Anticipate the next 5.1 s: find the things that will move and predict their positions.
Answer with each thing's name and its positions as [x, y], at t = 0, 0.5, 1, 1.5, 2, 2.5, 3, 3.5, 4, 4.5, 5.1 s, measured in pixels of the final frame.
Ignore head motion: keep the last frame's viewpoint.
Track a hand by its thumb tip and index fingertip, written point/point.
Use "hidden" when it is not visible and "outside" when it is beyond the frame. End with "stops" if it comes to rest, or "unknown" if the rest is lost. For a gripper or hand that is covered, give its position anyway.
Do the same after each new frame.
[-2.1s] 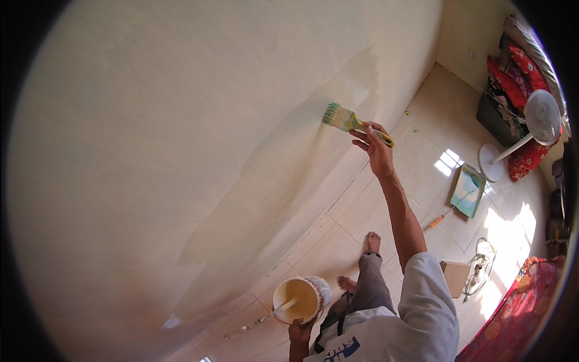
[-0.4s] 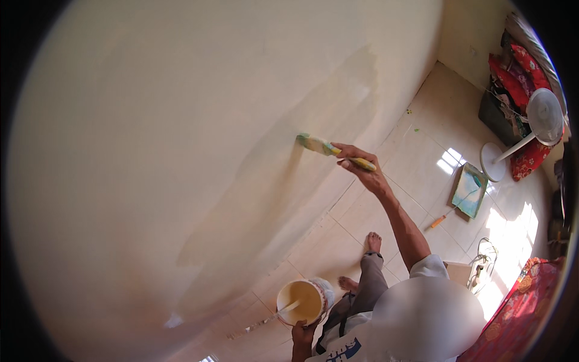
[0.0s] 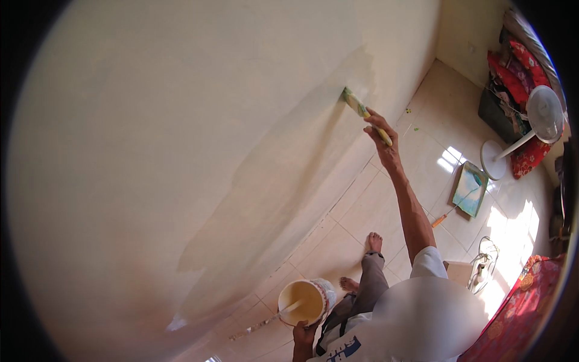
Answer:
paintbrush with yellow-green handle: [365, 114] [307, 250] [320, 278] [324, 286] [319, 286] [300, 295] [301, 290] [300, 291] [291, 296] [301, 289] [287, 282]
white paint bucket with stirring stick: [304, 302] [304, 296] [315, 289] [313, 293] [311, 296] [310, 292] [313, 290] [311, 290] [305, 292] [285, 299] [271, 296]
left hand: [306, 322]/[304, 311] [305, 311]/[304, 301] [311, 303]/[313, 293] [311, 310]/[311, 298] [317, 311]/[312, 300] [311, 308]/[303, 299] [313, 307]/[299, 297] [310, 307]/[296, 299] [304, 307]/[292, 299] [284, 309]/[281, 301] [276, 309]/[275, 299]
right hand: [366, 130]/[364, 121] [321, 254]/[315, 246] [333, 275]/[329, 270] [339, 281]/[334, 278] [328, 275]/[327, 277] [301, 295]/[303, 288] [296, 291]/[298, 284] [297, 291]/[298, 285] [292, 298]/[291, 293] [312, 279]/[310, 283] [300, 273]/[297, 275]

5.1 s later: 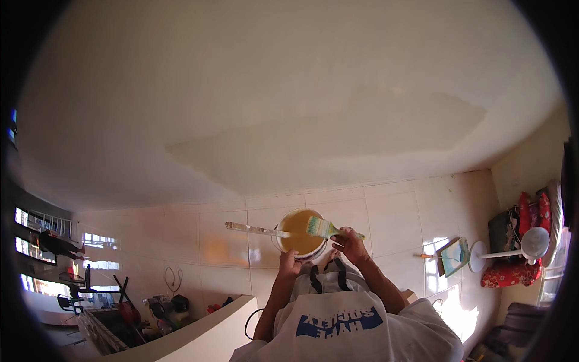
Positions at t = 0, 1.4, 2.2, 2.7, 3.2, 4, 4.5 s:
paintbrush with yellow-green handle: [330, 230] [376, 125] [392, 122] [311, 127] [381, 129] [372, 136] [310, 143]
white paint bucket with stirring stick: [302, 235] [285, 229] [281, 231] [282, 231] [282, 232] [280, 234] [278, 235]
left hand: [300, 250]/[303, 240] [291, 248]/[287, 243] [285, 250]/[281, 242] [286, 248]/[284, 241] [279, 248]/[279, 241] [272, 247]/[276, 242] [273, 249]/[274, 242]
right hand: [349, 229]/[342, 229] [373, 137]/[371, 131] [391, 134]/[389, 129] [309, 145]/[306, 140] [375, 142]/[373, 140] [366, 148]/[364, 146] [313, 159]/[311, 156]

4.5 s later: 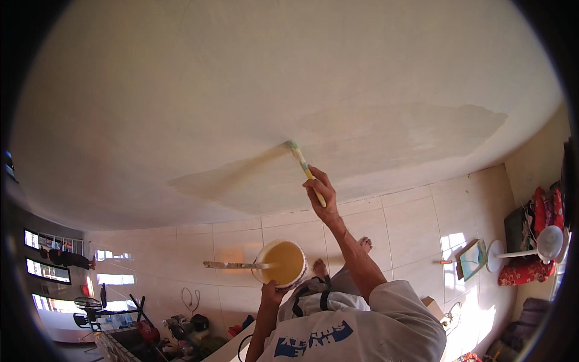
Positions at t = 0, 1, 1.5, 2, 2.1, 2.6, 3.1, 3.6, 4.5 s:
paintbrush with yellow-green handle: [305, 167] [379, 155] [327, 163] [391, 150] [371, 146] [393, 146] [342, 142] [374, 144] [408, 142]
right hand: [311, 185]/[308, 183] [379, 167]/[378, 165] [330, 181]/[329, 178] [382, 163]/[381, 158] [364, 161]/[363, 156] [395, 159]/[395, 154] [336, 161]/[333, 154] [376, 159]/[376, 154] [409, 157]/[409, 151]

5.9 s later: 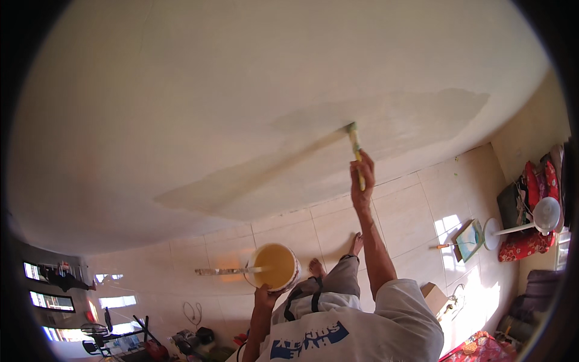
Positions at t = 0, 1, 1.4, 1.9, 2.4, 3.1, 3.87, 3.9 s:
paintbrush with yellow-green handle: [356, 151] [312, 209] [285, 249] [292, 251] [299, 258] [308, 249] [239, 195] [234, 190]
white paint bucket with stirring stick: [274, 267] [278, 265] [286, 259] [289, 261] [300, 256] [295, 257] [243, 258] [240, 259]
left hand: [270, 286]/[271, 275] [275, 279]/[273, 270] [283, 275]/[275, 265] [288, 276]/[276, 263] [296, 272]/[281, 261] [293, 274]/[287, 263] [239, 273]/[241, 263] [239, 276]/[240, 266]
right hand: [352, 167]/[350, 164] [322, 210]/[319, 204] [285, 250]/[284, 246] [292, 253]/[291, 247] [303, 263]/[299, 259] [310, 251]/[309, 247] [246, 209]/[245, 199] [242, 205]/[238, 196]

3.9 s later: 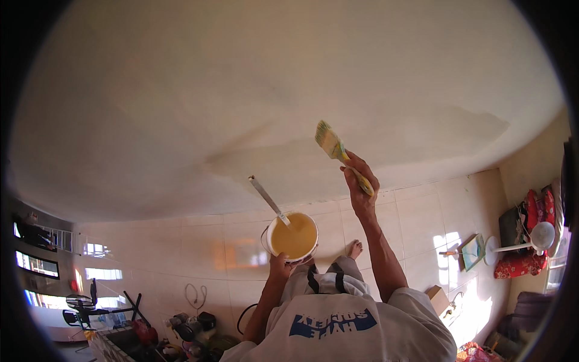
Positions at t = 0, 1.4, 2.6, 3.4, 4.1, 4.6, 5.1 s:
paintbrush with yellow-green handle: [343, 157] [271, 143] [322, 147] [356, 149] [360, 151] [339, 153] [311, 151]
white paint bucket with stirring stick: [292, 237] [270, 248] stops
left hand: [289, 254]/[290, 244] [271, 268]/[272, 258] [265, 266]/[267, 257] stops
right hand: [348, 171]/[347, 162] [276, 165]/[272, 160] [321, 163]/[317, 160] [349, 162]/[347, 158] [360, 162]/[358, 160] [335, 167]/[333, 163] [316, 167]/[312, 166]

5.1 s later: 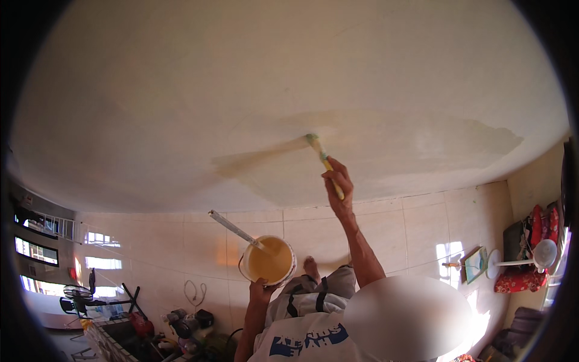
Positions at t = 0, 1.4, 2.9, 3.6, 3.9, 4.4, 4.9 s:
paintbrush with yellow-green handle: [324, 160] [327, 157] [339, 164] [346, 159] [421, 162] [382, 159] [401, 153]
right hand: [327, 178]/[323, 177] [319, 178]/[315, 174] [338, 181]/[335, 178] [347, 175]/[347, 170] [417, 172]/[420, 167] [381, 171]/[381, 165] [392, 167]/[393, 161]

